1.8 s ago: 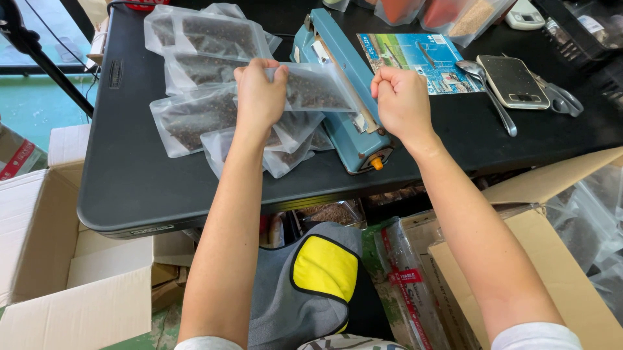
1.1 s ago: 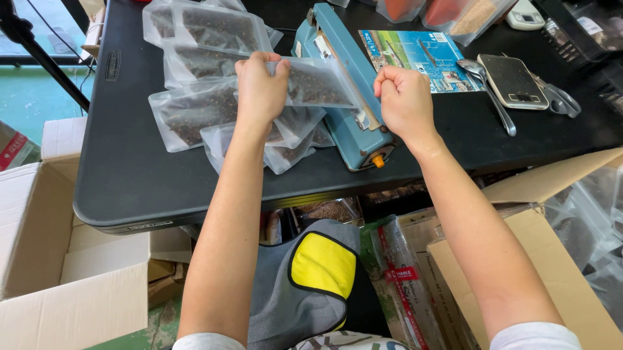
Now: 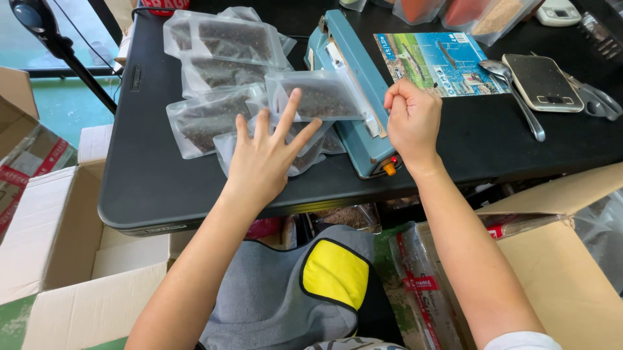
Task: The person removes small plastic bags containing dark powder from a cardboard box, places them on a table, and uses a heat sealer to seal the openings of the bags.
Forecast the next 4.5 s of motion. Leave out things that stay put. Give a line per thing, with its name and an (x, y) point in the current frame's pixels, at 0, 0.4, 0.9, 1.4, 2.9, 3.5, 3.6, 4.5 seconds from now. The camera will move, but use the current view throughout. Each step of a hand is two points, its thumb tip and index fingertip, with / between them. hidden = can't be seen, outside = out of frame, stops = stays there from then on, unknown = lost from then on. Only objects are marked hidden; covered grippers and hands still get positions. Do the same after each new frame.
blue heat sealer with lever: (356, 89) (358, 90) (359, 90) (359, 90) (367, 81) stops
bunch of frosted pouches of dark powder: (311, 101) (311, 101) (304, 105) (63, 143) (147, 245) stops
frosted pouch of dark powder: hidden hidden hidden (274, 151) (315, 91) stops
left hand: (275, 164)/(316, 119) (292, 162)/(308, 131) (289, 144)/(298, 125) (73, 211)/(43, 195) (274, 82)/(272, 111) (283, 88)/(282, 113) (285, 91)/(288, 111) (284, 85)/(288, 107)
right hand: (402, 100)/(386, 110) (399, 89)/(386, 104) (380, 96)/(371, 104) (184, 200)/(172, 201) (381, 22)/(386, 37) (384, 69)/(384, 62) (386, 71)/(380, 65) (407, 91)/(397, 107)

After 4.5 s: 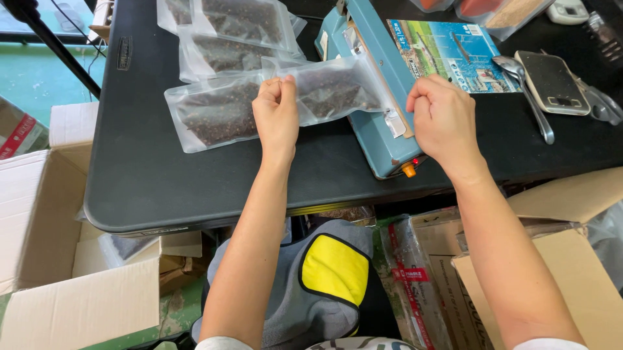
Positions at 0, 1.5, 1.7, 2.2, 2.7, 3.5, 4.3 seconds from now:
blue heat sealer with lever: (376, 83) (405, 79) (403, 76) (387, 75) (386, 77) (383, 80) (391, 76)
frosted pouch of dark powder: (329, 90) (320, 141) stops
frosted pouch of dark powder: (238, 17) (297, 50) (331, 76) (335, 90) (339, 92) stops
left hand: (288, 81)/(293, 106) (271, 27)/(274, 53) (286, 60)/(285, 85) (293, 82)/(298, 104) (294, 83)/(299, 105) (298, 82)/(302, 105) (307, 95)/(297, 121)
right hand: (423, 96)/(411, 113) (457, 61)/(437, 82) (449, 44)/(473, 68) (417, 80)/(435, 111) (418, 82)/(431, 116) (420, 88)/(434, 122) (427, 68)/(440, 107)

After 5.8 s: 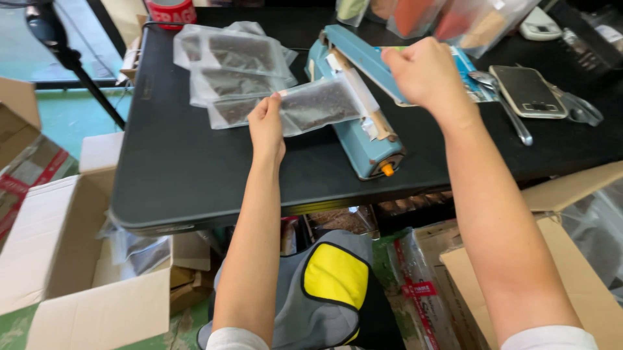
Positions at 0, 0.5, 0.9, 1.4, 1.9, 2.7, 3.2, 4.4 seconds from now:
blue heat sealer with lever: (360, 97) (349, 94) (346, 96) (345, 97) (346, 97) (352, 92) (360, 95) (381, 116)
frosted pouch of dark powder: (319, 105) (309, 106) (304, 106) (302, 105) (301, 106) (313, 99) (320, 103) (283, 160)
left hand: (275, 94)/(266, 118) (274, 97)/(275, 117) (266, 94)/(279, 108) (266, 94)/(274, 114) (267, 93)/(269, 117) (276, 88)/(280, 101) (279, 96)/(276, 113) (222, 49)/(212, 53)
right hand: (384, 49)/(420, 73) (381, 87)/(396, 116) (382, 89)/(397, 117) (381, 88)/(399, 117) (383, 89)/(401, 116) (378, 95)/(391, 119) (382, 98)/(393, 122) (372, 62)/(408, 114)

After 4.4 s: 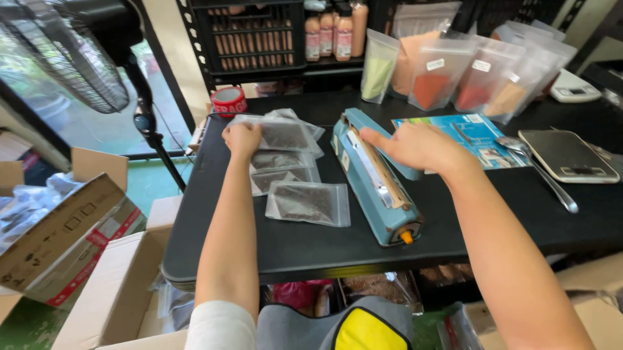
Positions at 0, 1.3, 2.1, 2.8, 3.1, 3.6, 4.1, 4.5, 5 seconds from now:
blue heat sealer with lever: (378, 171) (359, 171) (357, 168) (356, 166) (360, 166) (366, 178) (362, 178) stops
frosted pouch of dark powder: (274, 134) (322, 180) (320, 177) (314, 175) (306, 179) (299, 216) stops
frosted pouch of dark powder: hidden (260, 154) (260, 154) (260, 154) (260, 154) (259, 142) (326, 179) stops
left hand: (261, 123)/(254, 126) (288, 183)/(292, 177) (289, 178)/(293, 172) (286, 174)/(289, 168) (280, 170)/(284, 169) (225, 138)/(230, 150) (287, 178)/(286, 197) stops
right hand: (364, 129)/(404, 169) (377, 163)/(390, 191) (372, 163)/(392, 189) (373, 160)/(389, 187) (373, 152)/(390, 174) (376, 147)/(393, 175) (377, 153)/(392, 182) (378, 160)/(389, 185) (378, 170)/(391, 195)

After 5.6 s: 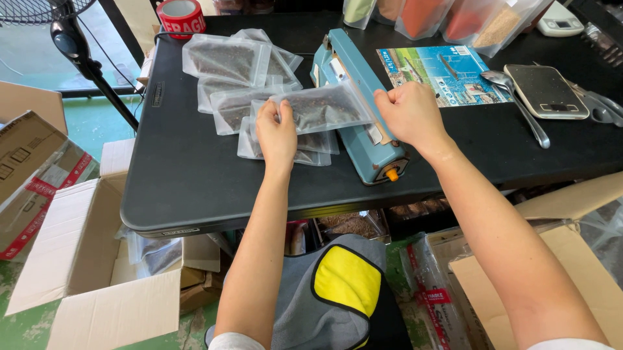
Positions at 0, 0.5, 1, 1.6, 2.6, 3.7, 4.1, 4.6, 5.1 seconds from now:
blue heat sealer with lever: (359, 102) (359, 99) (365, 101) (357, 113) (357, 113) (338, 94) stops
frosted pouch of dark powder: (321, 109) (321, 108) (324, 111) (261, 116) (115, 236) hidden hidden hidden hidden
frosted pouch of dark powder: (243, 111) (243, 111) (243, 111) hidden (269, 110) (307, 107) stops
left hand: (284, 104)/(284, 123) (289, 105)/(283, 120) (289, 108)/(287, 127) (215, 134)/(215, 161) (188, 148)/(190, 146) (275, 113)/(278, 110) (277, 111)/(281, 110) stops
right hand: (381, 96)/(394, 123) (382, 93)/(397, 126) (385, 94)/(400, 127) (338, 48)/(354, 57) (232, 162)/(223, 130) (374, 85)/(354, 73) (374, 93)/(358, 77) (374, 93)/(358, 78) (376, 97)/(350, 86)

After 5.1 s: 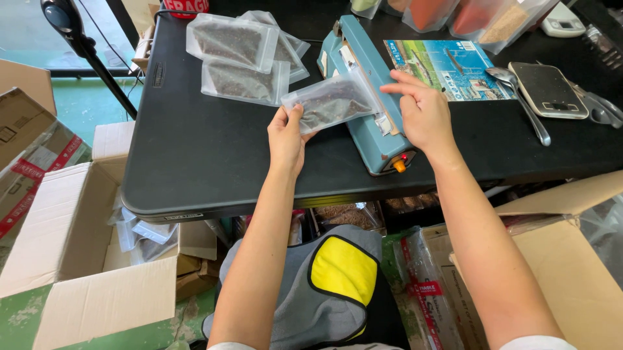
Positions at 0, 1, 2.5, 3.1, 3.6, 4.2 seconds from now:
blue heat sealer with lever: (368, 92) (379, 90) (365, 102) (365, 111) stops
frosted pouch of dark powder: (331, 103) (333, 102) (319, 140) stops
frosted pouch of dark powder: (232, 42) (232, 42) (329, 105) (326, 111) stops
left hand: (299, 107)/(302, 102) (305, 100)/(282, 98) (287, 100)/(286, 113) (287, 106)/(286, 119) stops
right hand: (411, 99)/(382, 85) (417, 81)/(405, 100) (398, 76)/(386, 90) (398, 110)/(388, 123) stops

